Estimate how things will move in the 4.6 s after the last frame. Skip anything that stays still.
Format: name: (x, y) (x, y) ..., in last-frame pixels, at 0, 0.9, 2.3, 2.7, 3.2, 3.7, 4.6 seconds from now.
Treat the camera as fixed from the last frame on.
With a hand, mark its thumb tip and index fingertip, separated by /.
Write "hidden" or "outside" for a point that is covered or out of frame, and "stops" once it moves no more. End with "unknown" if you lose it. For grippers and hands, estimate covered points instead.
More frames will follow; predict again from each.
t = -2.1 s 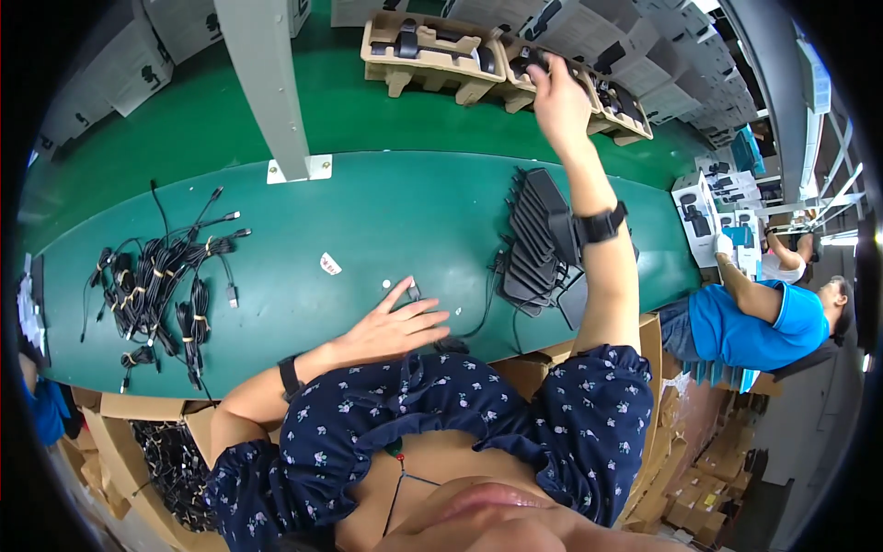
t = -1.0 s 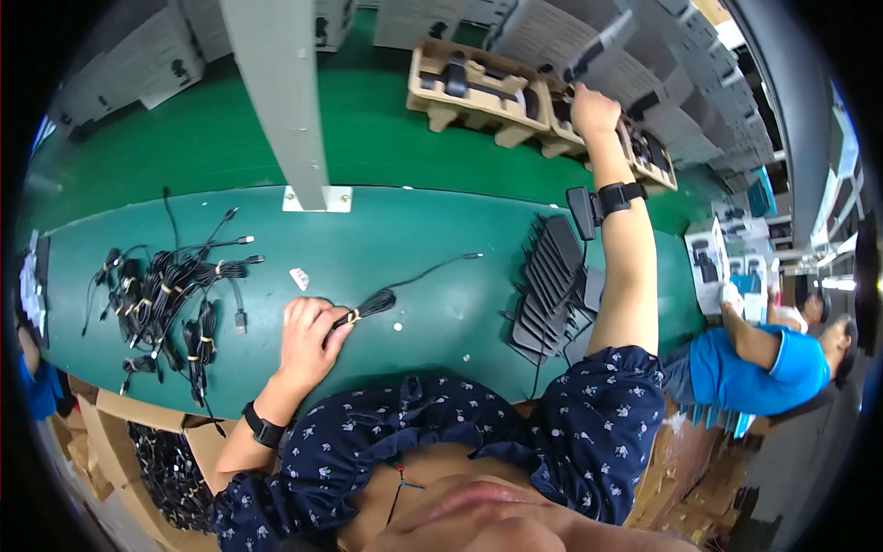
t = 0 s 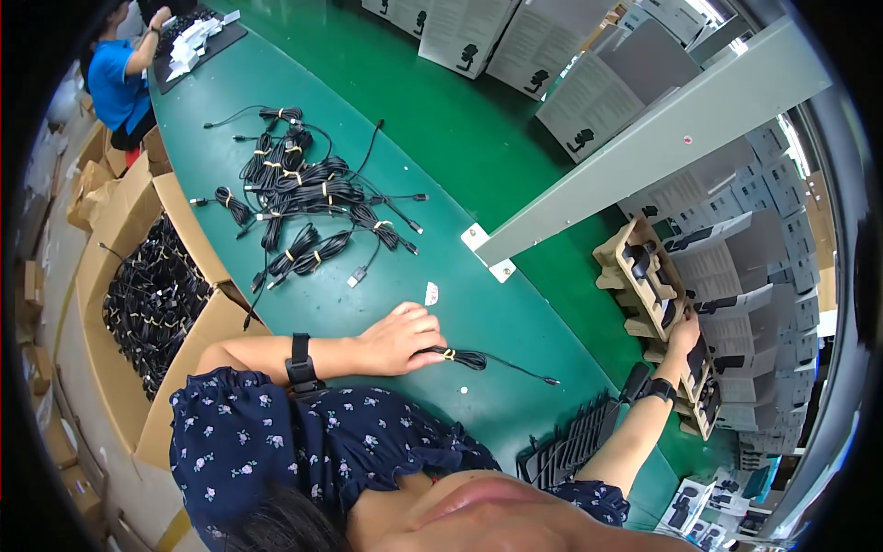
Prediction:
bundled black USB cable: (462, 357) (449, 337) (462, 281) (460, 261) (426, 267) (409, 297) (398, 319)
bundled black USB cable: (322, 253) (325, 243) hidden hidden hidden (372, 277) hidden
bundled black USB cable: (291, 254) (278, 245) hidden hidden hidden (304, 272) (304, 272)
flat black plastic plate: hidden hidden (607, 398) (609, 389) (622, 376) (668, 372) (694, 337)
left hand: (440, 358)/(440, 346) (329, 249)/(330, 226) (471, 310)/(471, 305) (467, 285)/(465, 279) (421, 279)/(421, 266) (408, 313)/(409, 302) (391, 333)/(394, 319)
right hand: (683, 299)/(686, 306) (608, 337)/(622, 323) (594, 386)/(615, 394) (601, 375)/(599, 383) (611, 372)/(615, 364) (679, 367)/(686, 368) (643, 299)/(650, 300)

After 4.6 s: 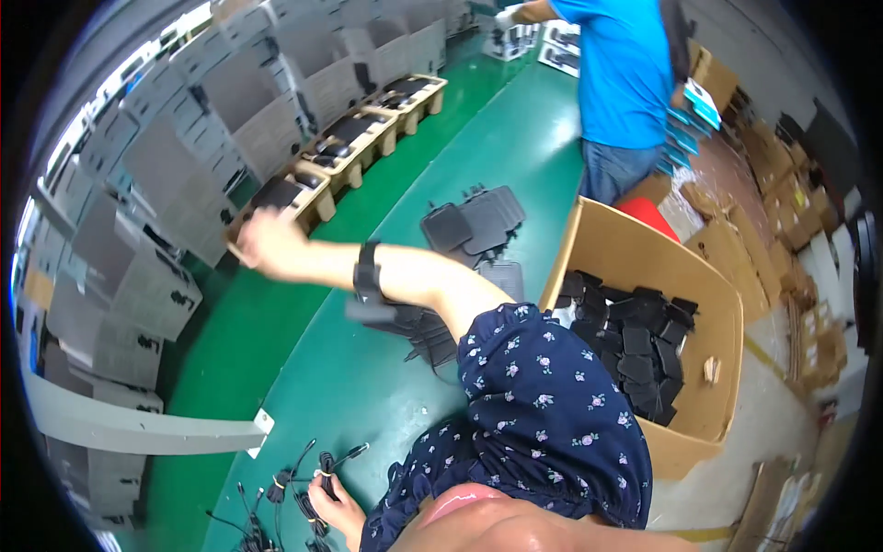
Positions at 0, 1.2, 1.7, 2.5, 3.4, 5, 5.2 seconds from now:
bundled black USB cable: (327, 473) (347, 460) (269, 344) (240, 228) (270, 213) (253, 217) (253, 217)
bundled black USB cable: hidden hidden hidden (310, 499) (314, 485) (320, 459) (323, 462)
left hand: (334, 482)/(322, 481) (324, 448)/(346, 454) (297, 476)/(288, 471) (301, 486)/(300, 485) (303, 476)/(300, 479) (339, 468)/(328, 462) (340, 471)/(329, 466)
right hand: (249, 274)/(252, 261) (347, 451)/(315, 438) (298, 330)/(288, 326) (259, 211)/(260, 202) (286, 205)/(275, 188) unknown

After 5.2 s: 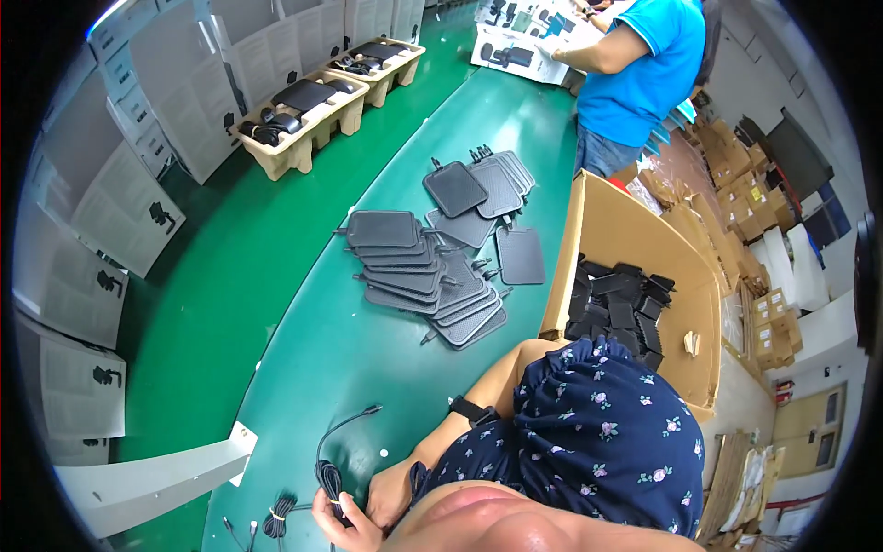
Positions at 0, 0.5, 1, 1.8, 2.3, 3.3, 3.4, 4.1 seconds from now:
bundled black USB cable: (331, 486) (336, 487) (349, 486) (349, 483) hidden hidden hidden (332, 473)

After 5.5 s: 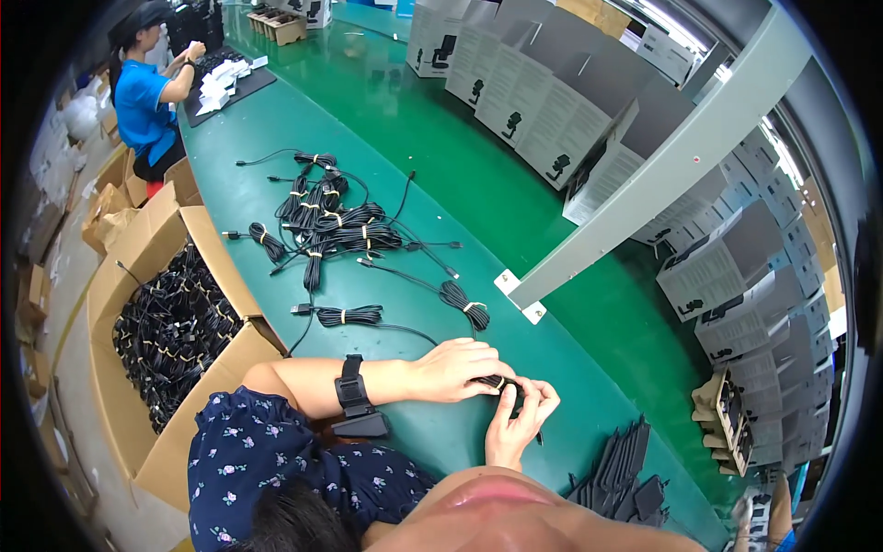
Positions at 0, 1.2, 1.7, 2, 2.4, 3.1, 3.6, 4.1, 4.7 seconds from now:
bundled black USB cable: (502, 388) (514, 365) (514, 381) (510, 389) (513, 388) (520, 383) (526, 376) (559, 394) (537, 411)
open white product box: (607, 179) (607, 179) (607, 179) (643, 212) (640, 223) (610, 221) (651, 250) stops
left hand: (497, 393)/(514, 374) (504, 388)/(518, 364) (496, 394)/(511, 375) (495, 401)/(509, 382) (497, 397)/(512, 379) (520, 398)/(533, 380) (520, 385)/(537, 363) (515, 377)/(526, 372) (505, 427)/(516, 423)
right hand: (513, 387)/(521, 379) (531, 374)/(529, 367) (704, 236)/(718, 224) (686, 213)/(706, 189) (694, 211)/(704, 196) (651, 253)/(671, 228) (523, 385)/(541, 361) (572, 390)/(575, 369) (556, 418)/(554, 383)

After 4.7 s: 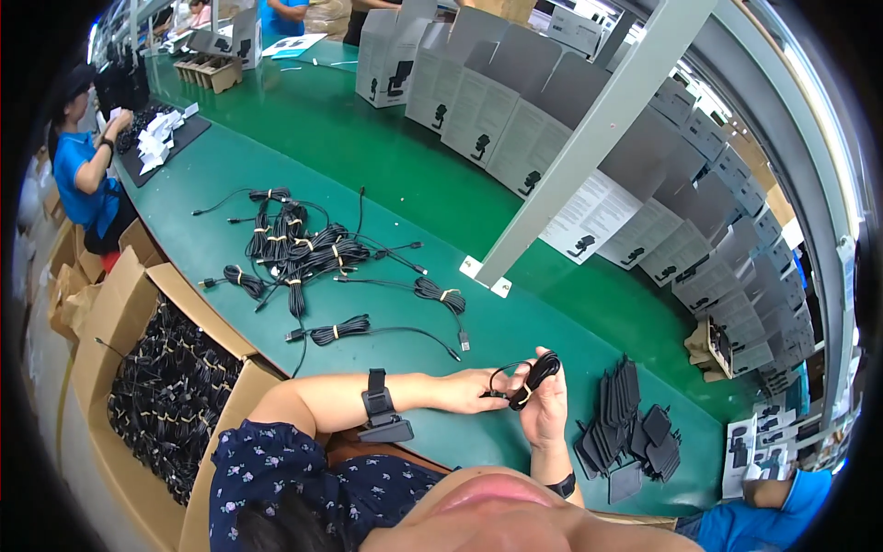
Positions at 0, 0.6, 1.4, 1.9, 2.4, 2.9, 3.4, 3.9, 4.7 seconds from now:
bundled black USB cable: (534, 381) (528, 356) (537, 354) (522, 357) (543, 367) (531, 373) (524, 365) (525, 363) (522, 357)
left hand: (508, 405)/(517, 399) (514, 376)/(506, 381) (511, 362)/(511, 364) (508, 384)/(511, 359) (512, 390)/(514, 379) (505, 398)/(505, 389) (506, 395)/(506, 381) (503, 369)/(503, 350) (504, 358)/(507, 327)
right hand: (554, 379)/(542, 350) (544, 346)/(532, 336) (552, 346)/(540, 337) (528, 351)/(525, 345) (559, 357)/(539, 346) (545, 366)/(521, 357) (532, 357)/(518, 346) (543, 353)/(521, 345) (530, 354)/(524, 344)

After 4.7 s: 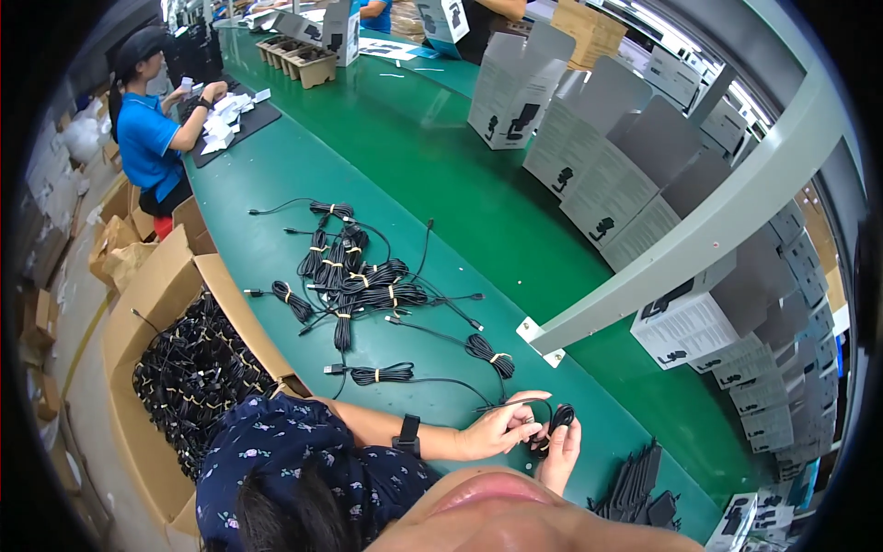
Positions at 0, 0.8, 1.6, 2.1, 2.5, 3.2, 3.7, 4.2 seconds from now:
bundled black USB cable: (555, 426) (543, 432) (540, 430) (584, 431) (582, 424) (544, 428) (532, 428) (546, 431)
left hand: (538, 426)/(549, 395) (527, 423)/(541, 391) (526, 422)/(542, 420) (530, 429)/(549, 433) (537, 423)/(554, 415) (534, 428)/(548, 397) stops
right hand: (563, 425)/(561, 411) (554, 433)/(538, 425) (551, 426)/(539, 419) (601, 423)/(587, 421) (594, 419)/(582, 415) (555, 423)/(552, 412) (543, 425)/(541, 424) (558, 426)/(557, 422)

